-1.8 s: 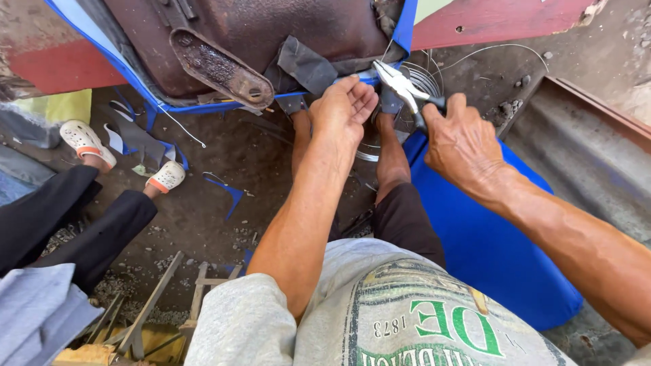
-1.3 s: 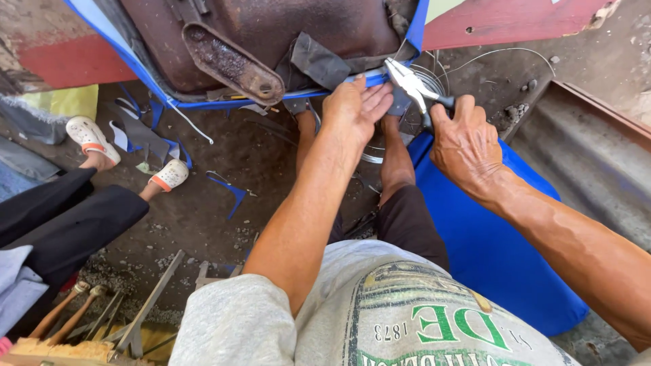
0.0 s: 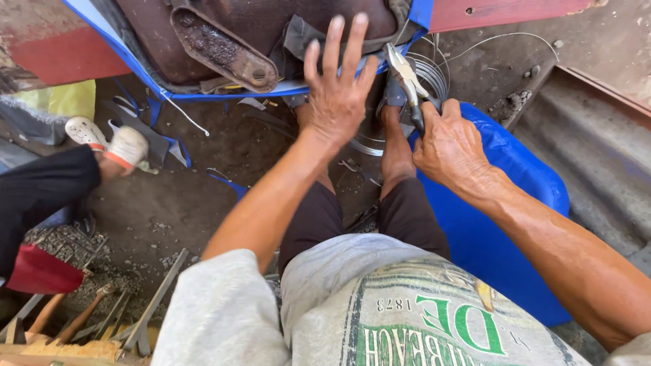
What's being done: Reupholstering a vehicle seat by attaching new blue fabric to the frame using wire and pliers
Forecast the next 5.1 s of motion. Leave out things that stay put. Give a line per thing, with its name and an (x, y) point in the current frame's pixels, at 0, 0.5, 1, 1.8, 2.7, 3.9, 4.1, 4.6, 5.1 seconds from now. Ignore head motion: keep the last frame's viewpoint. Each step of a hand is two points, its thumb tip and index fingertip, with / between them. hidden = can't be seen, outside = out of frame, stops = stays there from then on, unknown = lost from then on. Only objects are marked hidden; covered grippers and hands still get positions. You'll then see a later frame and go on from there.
seat with blue fabric cover: (259, 36) (254, 58) (254, 50) (251, 60) (269, 50) (264, 50) (261, 51) (264, 57) (259, 61)
thin metal wire: (401, 34) hidden hidden hidden (414, 37) (403, 38) (401, 39) (398, 40) (386, 41)
left hand: (372, 59)/(370, 61) (353, 67)/(361, 73) (372, 75)/(370, 74) (371, 64)/(367, 66) (378, 69)/(377, 69) (365, 76)/(370, 75) (363, 74)/(366, 71) (361, 72)/(373, 73) (357, 70)/(367, 71)
right hand: (425, 141)/(427, 121) (427, 134)/(428, 117) (404, 131)/(422, 122) (410, 144)/(405, 124) (434, 146)/(422, 128) (440, 141)/(437, 125) (440, 145)/(428, 134) (445, 141)/(430, 134) (456, 120)/(450, 105)

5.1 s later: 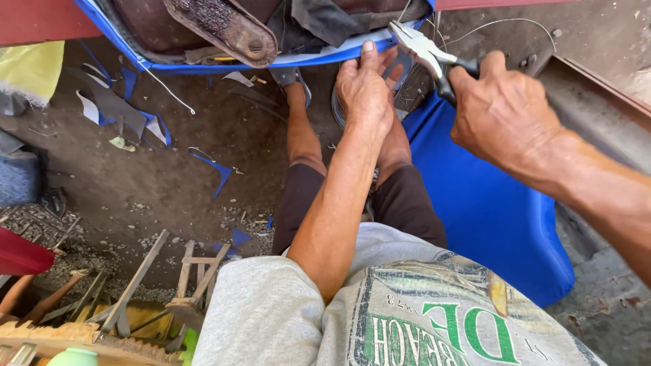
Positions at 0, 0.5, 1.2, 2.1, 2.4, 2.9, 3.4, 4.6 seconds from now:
pliers with dark handles: (431, 57) (429, 70) (433, 104) (392, 90) (392, 99) (391, 113) (368, 129) (349, 131)
seat with blue fabric cover: (259, 25) (264, 23) (258, 16) outside outside outside outside outside
thin metal wire: (404, 12) (420, 15) (407, 16) (398, 10) (399, 14) (397, 33) (381, 48) (366, 53)
left hand: (368, 44)/(378, 47) (370, 43)/(380, 50) (373, 33)/(389, 48) (373, 24)/(380, 43) (378, 30)/(383, 53) (369, 60)/outside (375, 33)/outside outside
right hand: (473, 106)/(468, 90) (451, 125)/(451, 103) (446, 161)/(439, 114) (392, 142)/(383, 115) (394, 149)/(383, 133) (386, 171)/(374, 159) (340, 185)/(343, 168) (326, 176)/(323, 161)

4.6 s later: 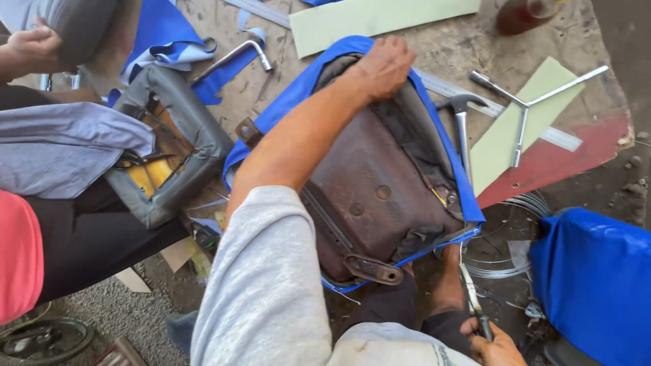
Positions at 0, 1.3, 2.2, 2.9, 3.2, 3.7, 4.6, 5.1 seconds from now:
pliers with dark handles: (474, 300) (471, 300) (474, 325) (464, 283) (518, 285) (445, 233) (561, 152) (561, 152)
seat with blue fabric cover: (351, 168) (359, 172) (353, 173) (357, 171) (347, 167) (344, 168) (348, 185) (348, 185)
thin metal wire: (462, 246) (458, 251) (451, 256) (457, 241) (350, 303) stops
left hand: (401, 70)/(405, 61) (395, 115)/(396, 84) (399, 133)/(394, 94) (406, 130)/(401, 86) (403, 129)/(407, 86) (406, 130)/(409, 87) (454, 334)/(450, 324) unknown
right hand: (471, 342)/(463, 329) (471, 341)/(461, 331) outside/(470, 354) outside (530, 332)/(519, 306) (435, 246)/(428, 226) (591, 240)/(596, 222) (502, 189)/(503, 193)

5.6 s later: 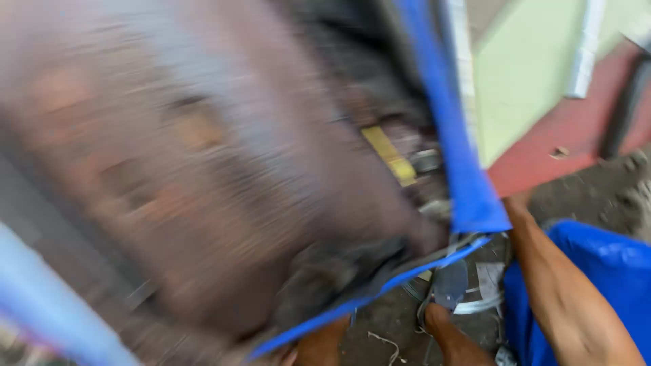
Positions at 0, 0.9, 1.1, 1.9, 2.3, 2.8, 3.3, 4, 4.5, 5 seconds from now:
seat with blue fabric cover: (214, 163) (316, 151) (326, 150) (348, 150) (329, 138) (334, 153) (340, 177) (340, 187) (333, 164) (353, 170)
left hand: outside/(309, 337) outside outside (190, 362)/(182, 365) outside outside outside outside outside outside
right hand: (543, 178)/(546, 181) outside outside outside outside outside outside outside outside unknown

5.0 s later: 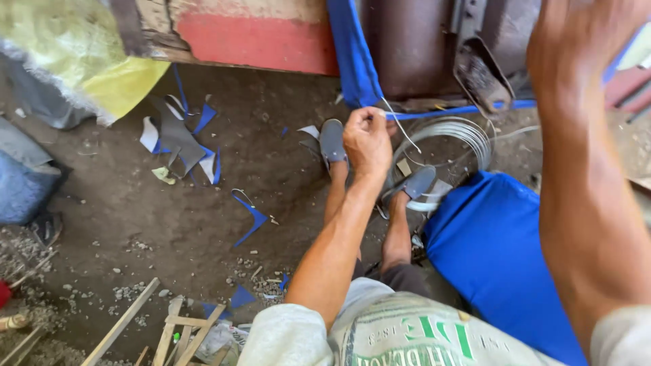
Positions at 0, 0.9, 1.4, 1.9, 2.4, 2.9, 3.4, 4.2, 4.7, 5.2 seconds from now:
pliers with dark handles: (636, 97) (636, 97) (636, 97) (636, 97) (636, 97) (636, 97) (636, 97) (636, 97) (636, 97) (547, 106)
seat with blue fabric cover: (478, 49) (471, 62) (452, 73) (449, 78) (458, 78) (471, 78) (478, 72) (478, 56) (462, 22) (487, 44)
thin metal wire: (401, 126) (369, 96) (369, 92) (368, 92) (375, 92) (382, 87) stops
left hand: (378, 110)/(380, 109) (388, 112)/(389, 113) (389, 112)/(387, 116) (391, 117)/(386, 118) (393, 117)/(388, 117) (392, 116)/(385, 114) (395, 113)/(390, 111) (387, 113)/(380, 110) (385, 106)/(374, 102) (387, 101)/(377, 103)

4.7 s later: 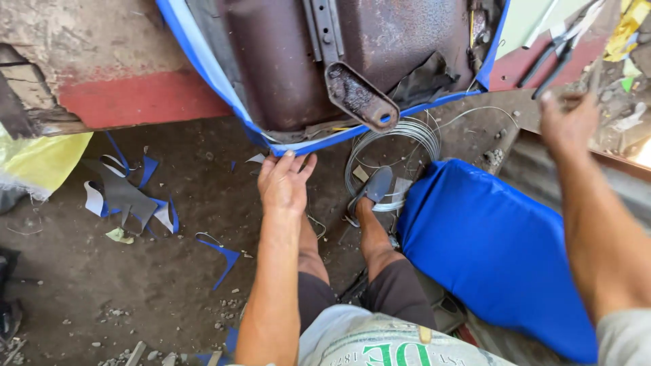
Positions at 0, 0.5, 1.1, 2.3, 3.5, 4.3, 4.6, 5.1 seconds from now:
pliers with dark handles: (559, 49) (469, 91) (313, 165) (331, 169) (344, 171) (343, 218) (351, 231) (365, 249)
seat with blue fabric cover: (341, 56) (369, 71) (373, 76) (376, 90) (374, 103) (357, 20) (365, 15) (367, 47)
thin metal wire: (270, 138) (270, 138) (270, 138) (292, 138) (291, 138) (306, 179) (310, 176) (313, 187)
left hand: (293, 147)/(282, 146) (295, 142)/(287, 145) (303, 143)/(304, 143) (300, 138)/(303, 140) (285, 155)/(275, 144) (341, 145)/(253, 97) (315, 121)/(259, 93) (280, 118)/(265, 92)

